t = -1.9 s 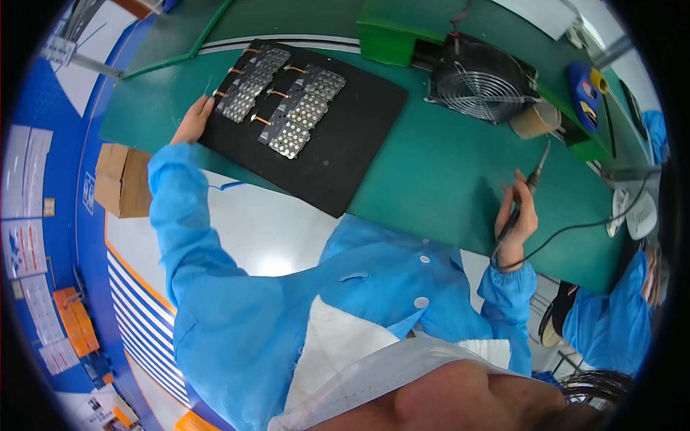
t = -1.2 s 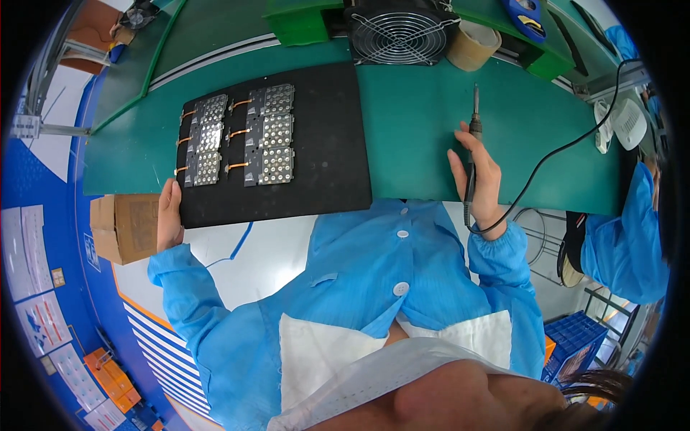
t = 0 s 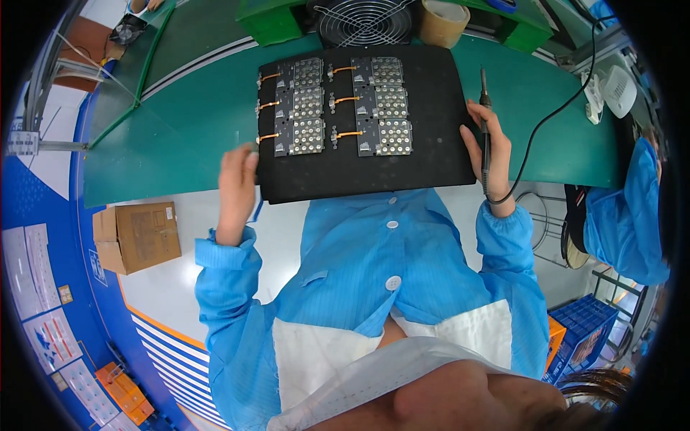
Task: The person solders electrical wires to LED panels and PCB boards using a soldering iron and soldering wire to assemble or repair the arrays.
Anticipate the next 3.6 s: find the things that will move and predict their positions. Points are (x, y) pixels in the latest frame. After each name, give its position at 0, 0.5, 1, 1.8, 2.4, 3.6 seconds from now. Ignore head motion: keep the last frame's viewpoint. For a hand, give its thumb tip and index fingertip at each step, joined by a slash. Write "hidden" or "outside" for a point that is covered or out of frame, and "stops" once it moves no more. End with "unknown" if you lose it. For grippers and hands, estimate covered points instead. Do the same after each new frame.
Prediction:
soldering iron: (486, 131) (478, 129) (454, 115) (346, 50) (335, 69) (336, 67)
thin solder wire: (237, 147) (406, 154) (341, 162) (253, 88) hidden (277, 78)
left hand: (243, 152)/(246, 150) (396, 166)/(404, 157) (332, 168)/(341, 150) (249, 94)/(245, 87) unknown
right hand: (465, 127)/(472, 106) (446, 165)/(449, 119) (438, 136)/(428, 113) (323, 67)/(319, 51) (323, 78)/(311, 63) (325, 78)/(315, 62)

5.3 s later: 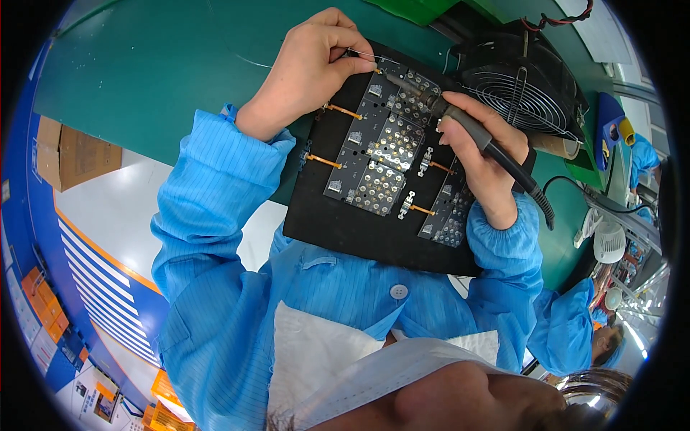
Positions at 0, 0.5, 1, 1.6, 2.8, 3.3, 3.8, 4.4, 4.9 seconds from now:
soldering iron: (469, 129) (472, 129) (472, 129) (523, 208) (450, 185) (444, 182) (446, 181) stops
thin solder wire: hidden (362, 55) (357, 51) (351, 45) (323, 106) (339, 106) (351, 94) stops
right hand: (442, 125)/(446, 98) (443, 125)/(446, 99) (444, 124)/(447, 98) (501, 207)/(511, 176) (421, 178)/(431, 149) (417, 175)/(426, 147) (421, 175)/(430, 146) stops

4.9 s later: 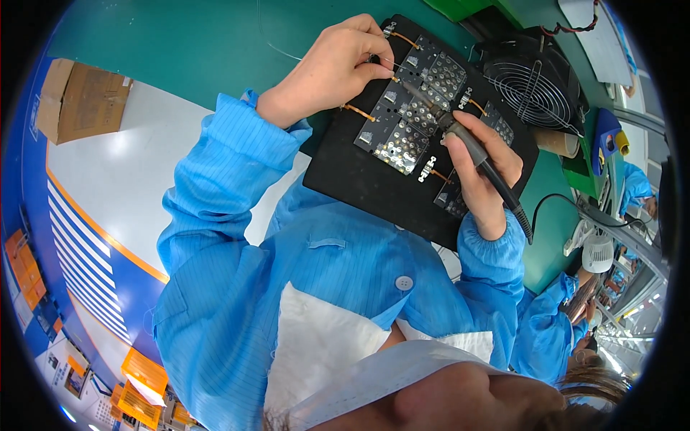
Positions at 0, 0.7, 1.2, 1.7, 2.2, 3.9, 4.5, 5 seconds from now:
soldering iron: (468, 145) (471, 144) (471, 143) (470, 142) (492, 167) (466, 147) stops
thin solder wire: (389, 66) (389, 65) (390, 65) (390, 65) (364, 43) (369, 62) (378, 65) (388, 59)
left hand: (388, 70)/(387, 64) (387, 71)/(387, 65) (387, 71)/(385, 65) (383, 70)/(383, 64) (360, 49)/(358, 40) (357, 60)/(360, 54) (366, 63)/(367, 56) (384, 62)/(383, 52)
right hand: (446, 139)/(456, 115) (447, 140)/(456, 116) (448, 140)/(457, 116) (448, 139)/(455, 115) (472, 162)/(480, 138) (441, 140)/(451, 114) stops

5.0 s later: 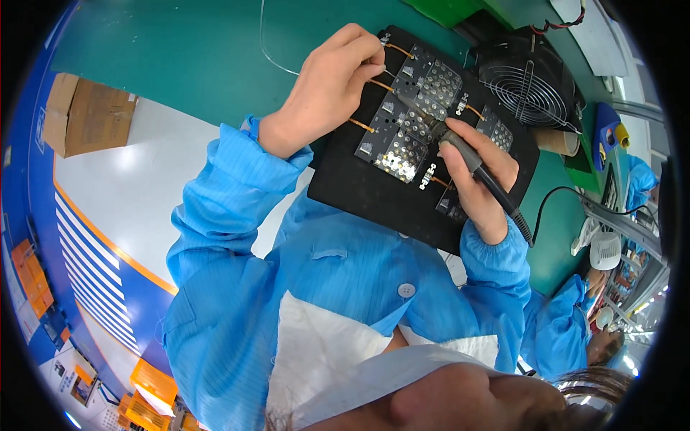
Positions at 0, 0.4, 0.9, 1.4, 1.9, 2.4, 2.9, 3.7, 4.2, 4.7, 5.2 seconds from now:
soldering iron: (466, 154) (466, 152) (467, 151) (469, 153) (489, 174) (566, 221) (543, 217) (470, 203) (445, 195) stops
thin solder wire: (384, 70) (384, 77) (386, 78) (389, 78) (378, 67) (358, 94) (407, 168) (362, 156) (333, 128) (346, 121) (357, 115)
left hand: (380, 73)/(379, 63) (378, 85)/(380, 77) (381, 83)/(382, 78) (383, 83)/(384, 79) (374, 70)/(376, 59) (349, 97)/(347, 92) (403, 170)/(407, 166) (351, 169)/(357, 159) (319, 131)/(321, 125) (330, 125)/(333, 122) (348, 118)/(349, 112)
right hand: (441, 148)/(450, 122) (444, 147)/(452, 121) (442, 148)/(451, 123) (443, 149)/(452, 125) (466, 170)/(476, 143) (564, 208)/(574, 198) (529, 195)/(548, 180) (440, 207)/(448, 172) (419, 193)/(430, 161) (421, 187)/(426, 160) (422, 187)/(427, 159)

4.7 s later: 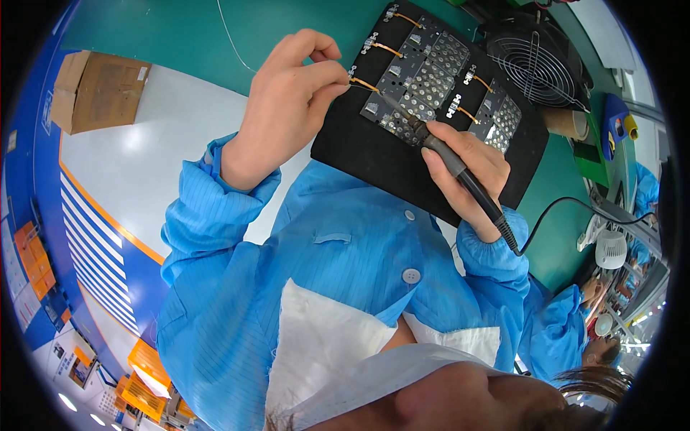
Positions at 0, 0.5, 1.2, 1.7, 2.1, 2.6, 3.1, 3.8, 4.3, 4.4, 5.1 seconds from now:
soldering iron: (447, 158) (449, 156) (451, 155) (450, 155) (450, 156) (451, 156) (463, 176) (540, 226) (572, 183) (571, 170) (452, 158)
thin solder wire: (350, 83) (361, 79) (371, 74) (372, 75) (372, 75) (371, 76) (333, 48) (309, 34) (337, 49) (321, 62) (345, 77)
left hand: (334, 87)/(338, 82) (352, 82)/(354, 75) (370, 85)/(370, 79) (371, 86)/(369, 79) (372, 86)/(370, 79) (370, 85)/(367, 78) (332, 57)/(329, 50) (306, 38)/(301, 31) (319, 50)/(314, 44) (317, 53)/(313, 48) (330, 76)/(331, 77)
right hand: (425, 152)/(431, 124) (427, 152)/(432, 122) (431, 152)/(435, 123) (428, 152)/(435, 122) (427, 153)/(435, 122) (427, 153)/(436, 121) (439, 169)/(450, 138) (527, 217)/(541, 202) (564, 161)/(578, 153) (565, 166)/(580, 156) (426, 151)/(436, 120)

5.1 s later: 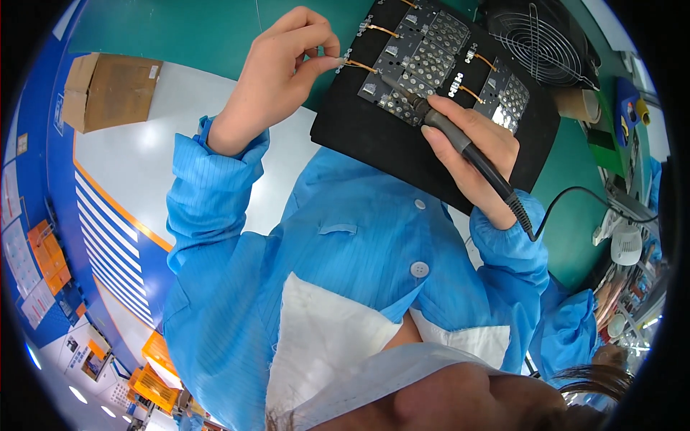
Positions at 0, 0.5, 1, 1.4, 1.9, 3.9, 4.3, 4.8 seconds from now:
soldering iron: (454, 137) (454, 134) (455, 133) (455, 132) (456, 133) (553, 196) (586, 194) (566, 169)
thin solder wire: (341, 59) (350, 55) (352, 58) (364, 55) (371, 60) (329, 24) (417, 55) (503, 151)
left hand: (327, 59)/(326, 59) (336, 56)/(336, 55) (340, 58)/(339, 57) (355, 56)/(353, 51) (367, 66)/(364, 59) (320, 21)/(313, 23) (409, 54)/(409, 46) (493, 145)/(500, 141)
right hand: (426, 130)/(435, 97) (427, 129)/(434, 96) (428, 129)/(435, 96) (429, 130)/(435, 96) (428, 131)/(436, 96) (539, 191)/(554, 169) (580, 188)/(593, 173) (547, 163)/(564, 151)

